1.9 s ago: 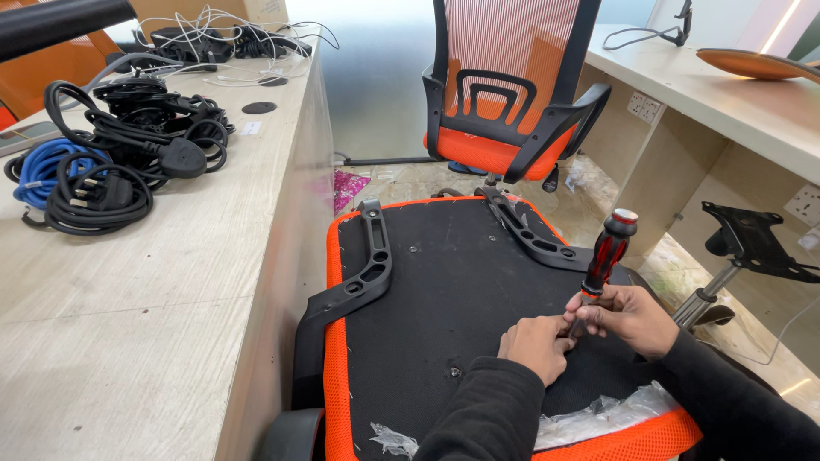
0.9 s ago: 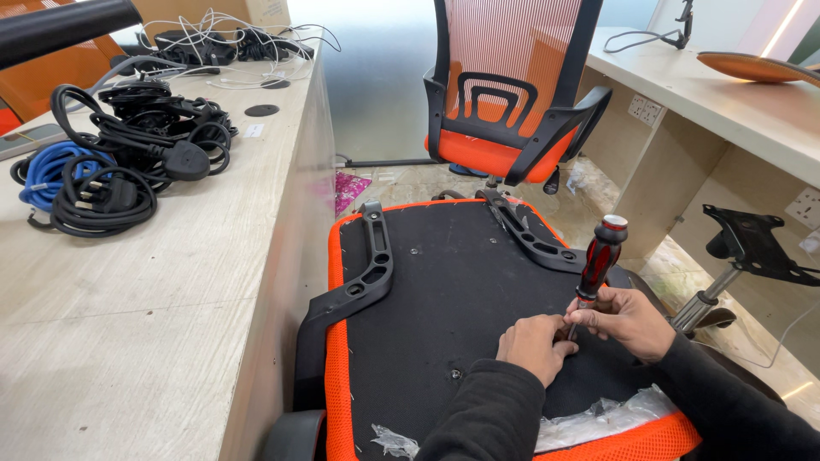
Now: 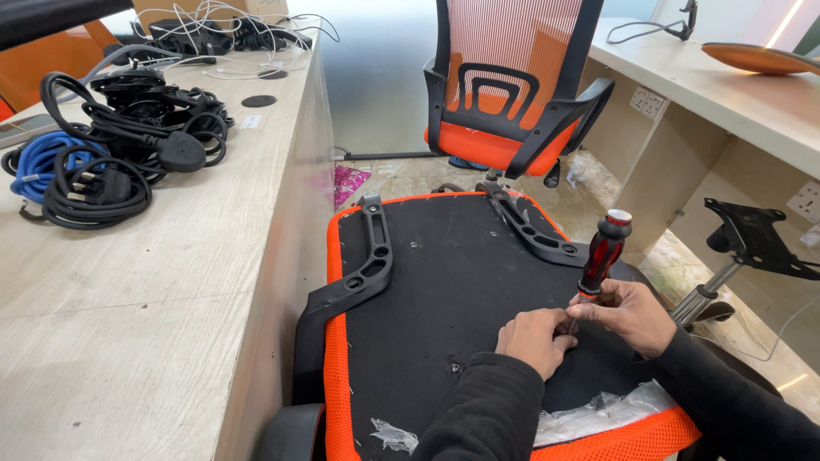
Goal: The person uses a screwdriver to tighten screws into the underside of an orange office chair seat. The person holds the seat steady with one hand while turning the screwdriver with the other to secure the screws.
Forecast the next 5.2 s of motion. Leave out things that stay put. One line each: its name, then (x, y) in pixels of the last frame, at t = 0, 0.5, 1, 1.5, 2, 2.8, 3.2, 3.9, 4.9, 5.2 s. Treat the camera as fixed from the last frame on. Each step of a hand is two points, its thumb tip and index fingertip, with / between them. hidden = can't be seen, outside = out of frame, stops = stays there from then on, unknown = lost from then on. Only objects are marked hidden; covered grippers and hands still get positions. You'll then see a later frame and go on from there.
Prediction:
red and black screwdriver: (596, 269) (598, 267) (597, 270) (596, 266) (596, 270) (588, 270) (594, 268) (595, 271) (585, 262) (502, 293)
left hand: (573, 340)/(571, 330) (571, 337)/(571, 328) (570, 337)/(572, 329) (579, 344)/(568, 332) (573, 337)/(574, 329) (571, 339)/(569, 333) (571, 338)/(570, 331) (577, 338)/(574, 330) (537, 321)/(538, 304) (445, 330)/(464, 315)
right hand: (578, 311)/(576, 306) (583, 307)/(571, 308) (584, 309)/(572, 307) (579, 308)/(575, 305) (577, 314)/(571, 311) (578, 314)/(569, 307) (583, 313)/(572, 306) (576, 310)/(575, 304) (571, 292)/(562, 283) (519, 315)/(515, 319)

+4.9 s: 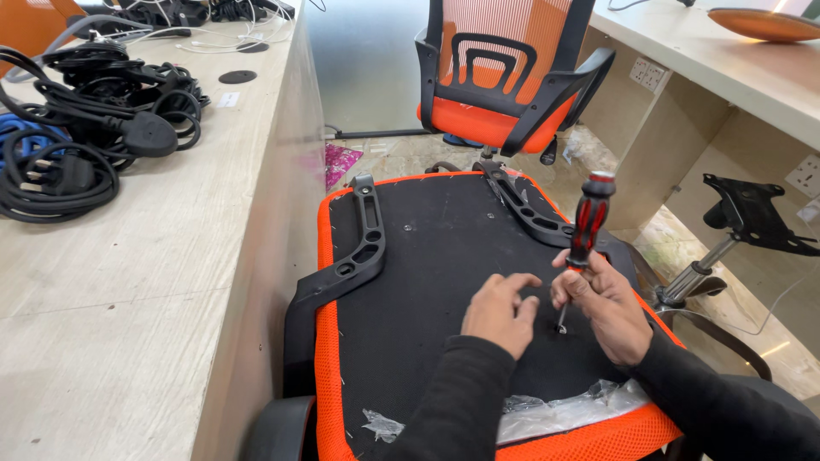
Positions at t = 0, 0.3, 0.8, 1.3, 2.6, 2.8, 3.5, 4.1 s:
red and black screwdriver: (583, 243) (497, 277) (478, 280) (454, 260) (459, 281) (459, 286) (453, 287) (443, 289)
left hand: (533, 305)/(534, 287) (439, 316)/(458, 299) (424, 329)/(443, 325) (425, 346)/(439, 351) (460, 348)/(460, 344) (461, 350)/(458, 351) (464, 357)/(454, 353) (465, 360)/(456, 355)
right hand: (569, 275)/(559, 266) (514, 299)/(511, 303) (504, 294)/(491, 288) (453, 299)/(451, 300) (455, 314)/(446, 286) (459, 295)/(439, 291) (464, 291)/(438, 305) (445, 317)/(438, 299)

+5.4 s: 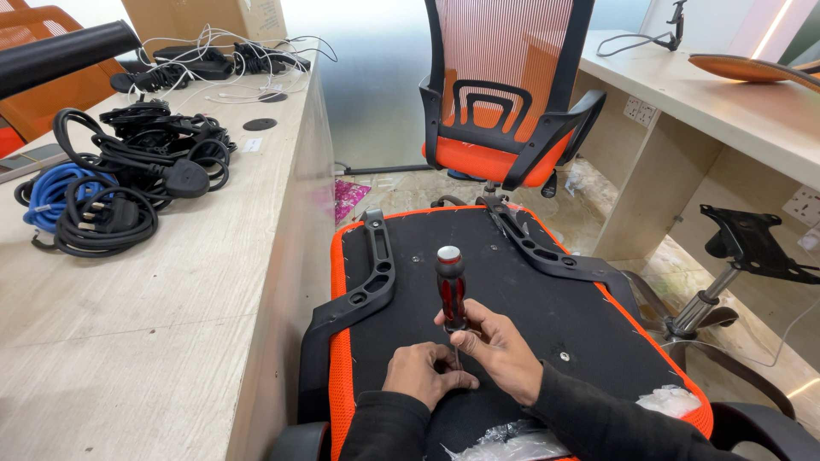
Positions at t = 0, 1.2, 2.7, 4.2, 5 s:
left hand: (472, 386)/(454, 376) (470, 380)/(461, 366) (473, 385)/(459, 362) (469, 385)/(455, 370) (467, 376)/(462, 362)
right hand: (450, 333)/(438, 321) (447, 350)/(446, 343) (455, 353)/(453, 345) (454, 345)/(454, 337) (454, 342)/(451, 341)

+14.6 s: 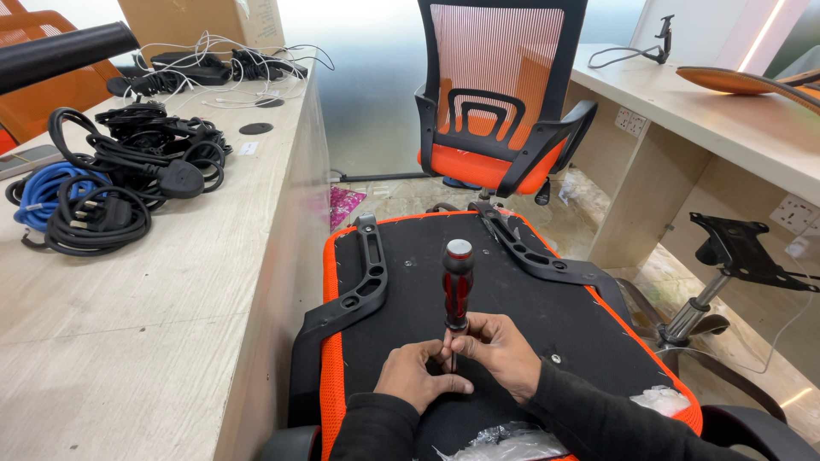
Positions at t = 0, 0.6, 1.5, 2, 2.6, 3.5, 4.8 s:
red and black screwdriver: (456, 303) (445, 313) (453, 295) (475, 267) (432, 345) (435, 354) (435, 353)
left hand: (467, 388)/(452, 376) (466, 386)/(459, 373) (472, 398)/(448, 378) (459, 390)/(457, 377) (459, 356)/(437, 356) (417, 332)/(406, 349) (416, 334)/(405, 348)
right hand: (454, 340)/(450, 346) (444, 352)/(451, 349) (450, 335)/(447, 346) (472, 306)/(465, 314) (474, 345)/(460, 339) (455, 387)/(448, 380) (455, 387)/(443, 379)

